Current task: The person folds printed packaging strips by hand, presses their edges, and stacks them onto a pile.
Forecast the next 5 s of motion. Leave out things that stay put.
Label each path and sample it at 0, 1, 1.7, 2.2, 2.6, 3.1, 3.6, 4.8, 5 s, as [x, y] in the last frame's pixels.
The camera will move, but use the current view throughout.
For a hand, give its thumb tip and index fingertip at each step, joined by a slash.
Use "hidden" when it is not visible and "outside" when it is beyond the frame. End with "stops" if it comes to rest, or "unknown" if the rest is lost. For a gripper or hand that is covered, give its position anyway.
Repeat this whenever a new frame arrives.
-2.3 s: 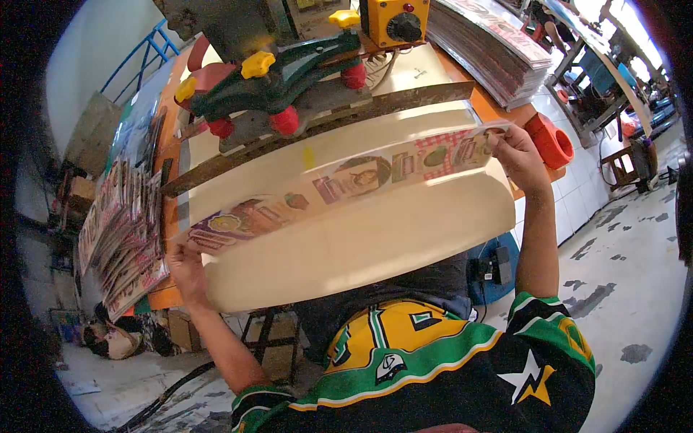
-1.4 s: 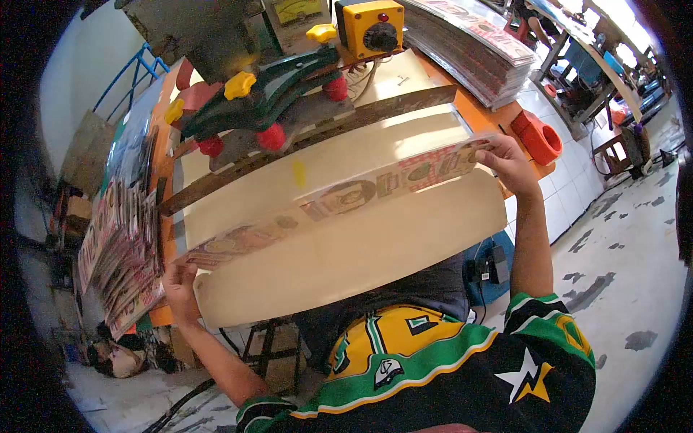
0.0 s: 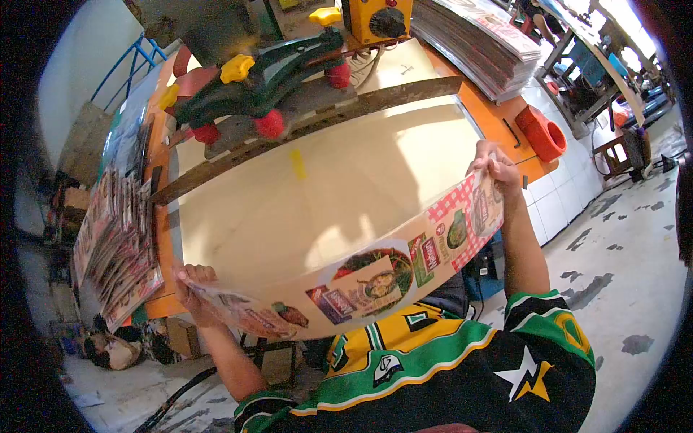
pink printed packaging strip: [346, 297] [323, 197] [316, 175] [313, 176] [310, 177] [298, 186] [297, 184] [313, 178] [313, 180]
left hand: [172, 274]/[181, 273] [197, 236]/[194, 224] [191, 217]/[192, 211] [191, 222]/[190, 215] [192, 219]/[190, 213] [184, 224]/[182, 216] [188, 224]/[186, 217] [196, 218]/[194, 213] [194, 220]/[191, 216]
right hand: [495, 165]/[477, 163] [448, 141]/[447, 127] [444, 128]/[437, 116] [441, 129]/[439, 119] [442, 128]/[438, 119] [439, 129]/[432, 119] [442, 129]/[437, 120] stops

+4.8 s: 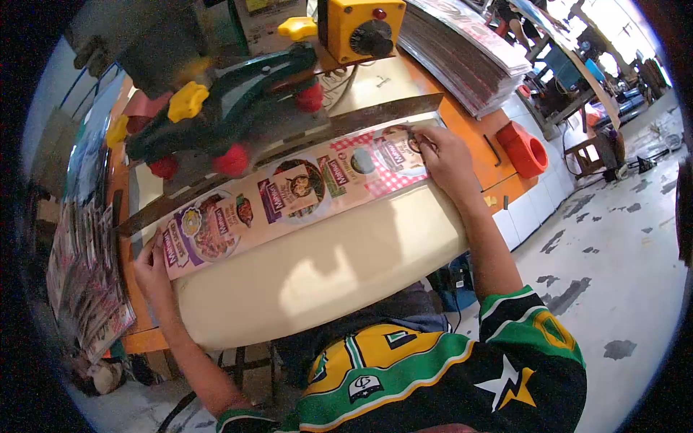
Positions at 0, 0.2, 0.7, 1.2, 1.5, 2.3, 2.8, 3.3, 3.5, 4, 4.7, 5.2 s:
left hand: [159, 239]/[158, 232] [158, 240]/[156, 235] [157, 244]/[156, 235] [158, 242]/[156, 235] [160, 243]/[158, 234] [159, 240]/[158, 235] [161, 239]/[160, 234] [167, 265]/[164, 256] stops
right hand: [420, 142]/[414, 131] [419, 141]/[413, 131] [417, 139]/[412, 130] [418, 141]/[414, 131] [419, 141]/[413, 132] [415, 139]/[410, 131] [416, 140]/[410, 132] [424, 158]/[419, 146] stops

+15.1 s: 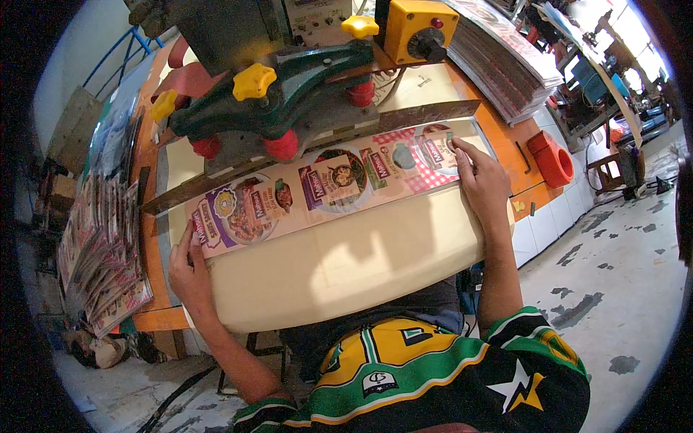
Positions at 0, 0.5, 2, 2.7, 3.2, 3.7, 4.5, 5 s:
pink printed packaging strip: [319, 184] [320, 184] [319, 186] [319, 183] [312, 160] [319, 180] stops
left hand: [195, 238]/[190, 222] [195, 238]/[190, 221] [196, 239]/[190, 223] [188, 240]/[183, 228] [183, 250]/[151, 233] [224, 248]/[204, 234] [226, 250]/[204, 232] [228, 249]/[216, 233]
right hand: [461, 153]/[458, 142] [461, 153]/[459, 142] [461, 155]/[459, 143] [467, 151]/[467, 139] [466, 158]/[493, 125] [436, 181]/[440, 160] [427, 186]/[439, 155] [427, 185]/[432, 155]

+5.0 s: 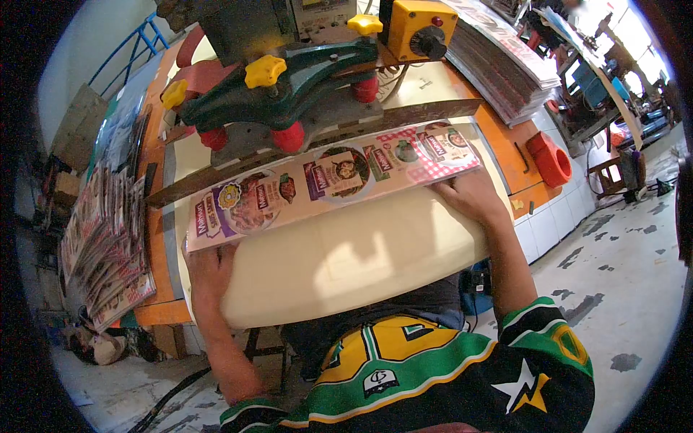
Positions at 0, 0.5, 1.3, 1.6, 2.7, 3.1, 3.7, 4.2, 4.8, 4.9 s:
pink printed packaging strip: [323, 178] [324, 177] [323, 178] [323, 177] [322, 177] [321, 174] [323, 187] [349, 243] [359, 244] [356, 244]
left hand: [233, 243]/[221, 227] [232, 236]/[222, 217] [236, 236]/[224, 213] [244, 231]/[228, 204] [244, 230]/[226, 204] [242, 235]/[228, 211] [237, 237]/[223, 215] [193, 293]/[195, 265] [195, 286]/[201, 262] [204, 290]/[201, 269]
right hand: [428, 182]/[433, 153] [428, 180]/[432, 153] [422, 177]/[423, 153] [415, 176]/[418, 153] [417, 175]/[421, 149] [418, 179]/[421, 151] [427, 192]/[427, 168] [487, 304]/[450, 263] [498, 210]/[488, 189] [499, 188]/[503, 171]

